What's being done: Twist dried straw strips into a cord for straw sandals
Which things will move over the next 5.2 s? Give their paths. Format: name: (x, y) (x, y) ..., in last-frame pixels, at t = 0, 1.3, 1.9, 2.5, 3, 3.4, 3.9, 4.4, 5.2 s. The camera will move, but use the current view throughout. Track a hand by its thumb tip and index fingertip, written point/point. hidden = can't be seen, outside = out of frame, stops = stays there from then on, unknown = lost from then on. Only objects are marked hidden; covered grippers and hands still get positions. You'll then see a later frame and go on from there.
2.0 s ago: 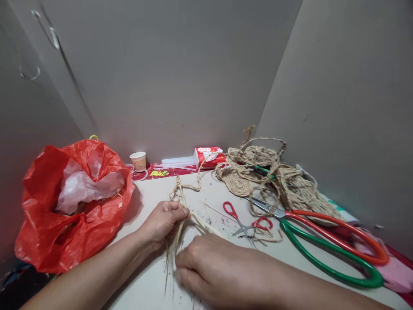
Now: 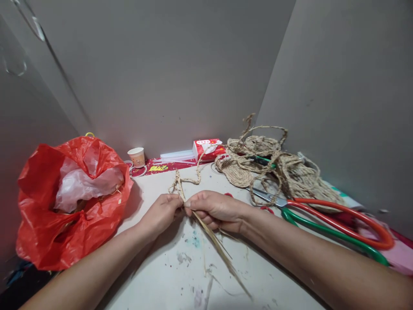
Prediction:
left hand: (186, 202)/(183, 214) (193, 204)/(188, 213) (198, 203)/(194, 217) (184, 210)/(178, 224) (197, 243)/(190, 259) (182, 200)/(180, 214) (187, 209)/(179, 218) (190, 213)/(181, 223) (193, 210)/(185, 222)
right hand: (185, 209)/(190, 214) (189, 267)/(197, 281) (183, 201)/(191, 219) (187, 210)/(193, 219) (182, 207)/(189, 215) (181, 206)/(188, 214) (188, 214)/(191, 225) (194, 213)/(200, 227) (173, 286)/(188, 302)

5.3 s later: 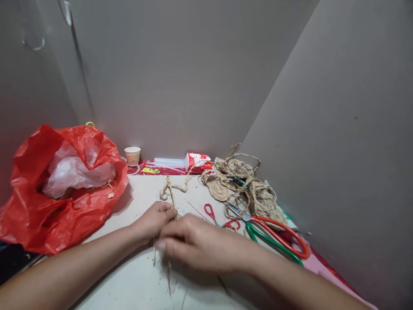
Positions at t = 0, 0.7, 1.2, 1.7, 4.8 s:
braided straw cord: (172, 196) (166, 198) (162, 195) (161, 196) (157, 198)
left hand: (181, 215)/(172, 222) (178, 215)/(169, 222) (170, 207)/(158, 210) (172, 215)/(159, 217) (173, 222)/(170, 222)
right hand: (164, 245)/(171, 261) (186, 303)/outside (211, 219)/(206, 208) (187, 205)/(189, 209) (72, 160)/(77, 167)

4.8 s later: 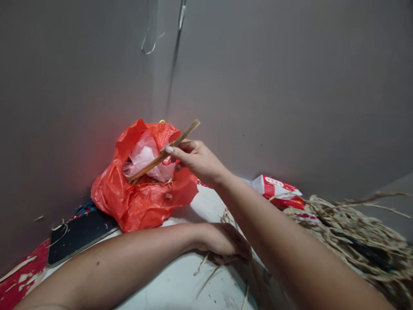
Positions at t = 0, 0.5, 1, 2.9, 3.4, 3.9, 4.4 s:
braided straw cord: (227, 218) hidden hidden hidden (249, 220) (249, 217) (249, 213)
wide dried straw strip: (165, 154) (158, 185) (164, 189) outside outside outside outside
left hand: (251, 262)/(246, 259) (245, 263)/(239, 260) (246, 270)/(242, 265) unknown
right hand: (164, 150)/(163, 157) (157, 177)/(151, 170) (165, 172)/(159, 168) (268, 264)/(266, 265) (266, 283)/(271, 294) (270, 283)/(272, 286) (255, 289)/(266, 297)

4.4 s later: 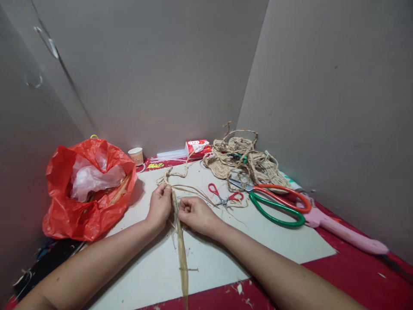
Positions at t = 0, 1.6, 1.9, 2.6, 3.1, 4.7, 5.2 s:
braided straw cord: (166, 177) (166, 179) (165, 179) (162, 180) (163, 182) hidden (168, 186)
wide dried straw strip: (181, 248) (166, 240) (162, 246) (181, 247) (171, 257) (179, 267) (219, 208)
right hand: (182, 217)/(183, 216) (173, 207)/(177, 207) (173, 200)/(180, 208) (174, 206)/(182, 207) (173, 212)/(177, 217) (170, 238)/(181, 244) (201, 180)/(205, 188)

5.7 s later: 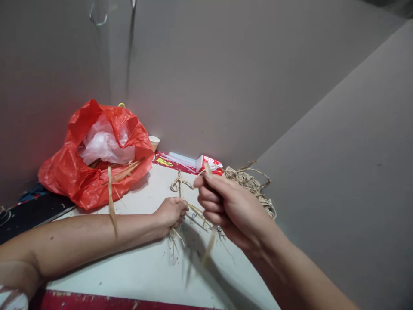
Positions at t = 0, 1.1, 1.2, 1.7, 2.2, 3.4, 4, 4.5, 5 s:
wide dried straw strip: (212, 215) (193, 207) (193, 206) (192, 208) (189, 208) (193, 211) (195, 221) (196, 232) (187, 240)
right hand: (197, 174)/(191, 186) (191, 198)/(197, 213) (192, 199)/(198, 212) (191, 202)/(199, 213) (187, 201)/(193, 214) (191, 200)/(192, 208) (190, 208)/(194, 217) (190, 215)/(192, 226) (196, 229)/(207, 242)

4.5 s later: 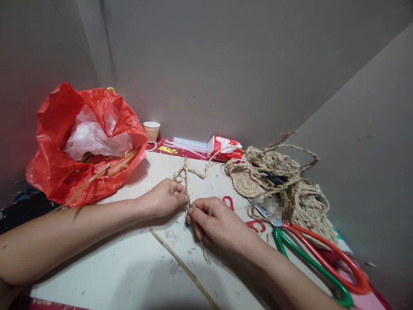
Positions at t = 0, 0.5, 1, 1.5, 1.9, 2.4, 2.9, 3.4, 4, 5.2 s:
braided straw cord: (187, 181) (186, 180) (188, 181) (195, 181) (198, 178) (195, 179) (193, 178) (191, 179) (189, 180) (184, 183)
wide dried straw strip: (199, 234) (184, 247) (177, 249) (209, 246) (205, 250) (202, 246) (200, 240) (197, 244) (191, 246) (167, 256)
thin dried straw strip: (183, 265) (183, 265) (183, 265) (183, 265) (195, 282) (102, 272) (151, 224) (155, 226) (156, 233) (150, 245)
left hand: (192, 200)/(183, 205) (197, 197)/(184, 202) (199, 199)/(192, 207) (183, 184)/(179, 192) (168, 241)/(149, 251) (137, 229)/(136, 236) (193, 198)/(187, 204) (193, 196)/(186, 196) (195, 195)/(191, 200) (180, 203)/(185, 207)
right hand: (192, 211)/(194, 226) (195, 233)/(211, 250) (187, 193)/(197, 214) (198, 192)/(213, 208) (199, 189)/(211, 205) (198, 190)/(209, 206) (197, 191)/(208, 207) (196, 191)/(206, 207) (193, 192)/(203, 208) (182, 198)/(190, 218)

